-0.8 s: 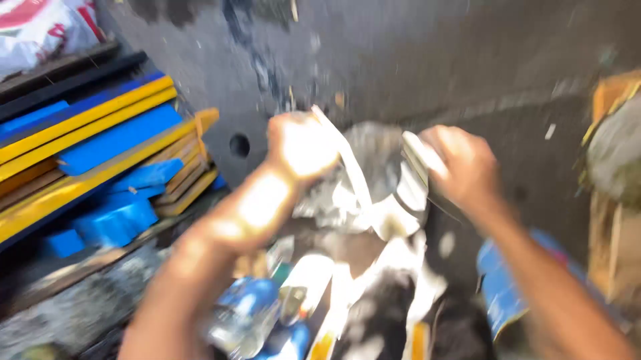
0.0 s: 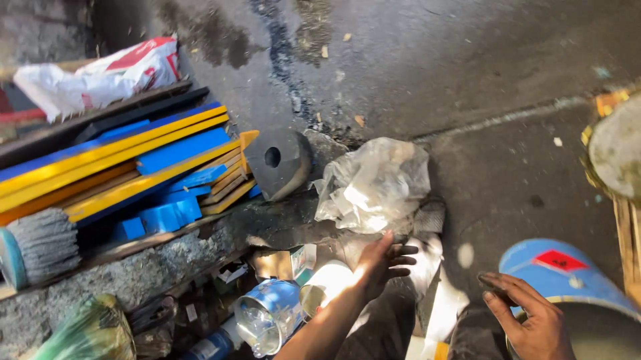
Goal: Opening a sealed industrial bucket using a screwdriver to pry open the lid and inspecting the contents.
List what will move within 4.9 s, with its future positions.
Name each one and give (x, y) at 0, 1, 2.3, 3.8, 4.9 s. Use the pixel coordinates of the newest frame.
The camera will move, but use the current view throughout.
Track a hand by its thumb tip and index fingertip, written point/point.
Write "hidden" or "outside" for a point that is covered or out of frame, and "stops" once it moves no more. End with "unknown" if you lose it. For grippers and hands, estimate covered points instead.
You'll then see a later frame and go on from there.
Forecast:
small flat metal scraper: (493, 285) outside outside outside outside
left hand: (387, 232)/(402, 242) outside outside outside outside
right hand: (488, 294)/(487, 275) outside outside outside outside

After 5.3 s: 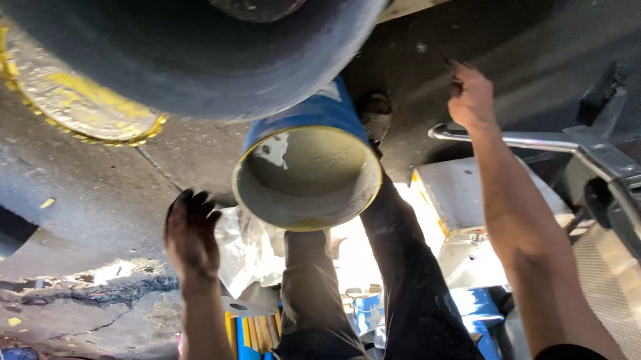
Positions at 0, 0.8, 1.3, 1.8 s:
clear crumpled plastic bag: (248, 248) (248, 248) (248, 248) (267, 220)
left hand: (177, 204)/(189, 190) (233, 198)/(238, 187) (268, 181)/(271, 171) (250, 193)/(260, 190)
right hand: (455, 89)/(451, 68) (472, 20)/(460, 21) (453, 43)/(445, 47) (454, 66)/(457, 68)

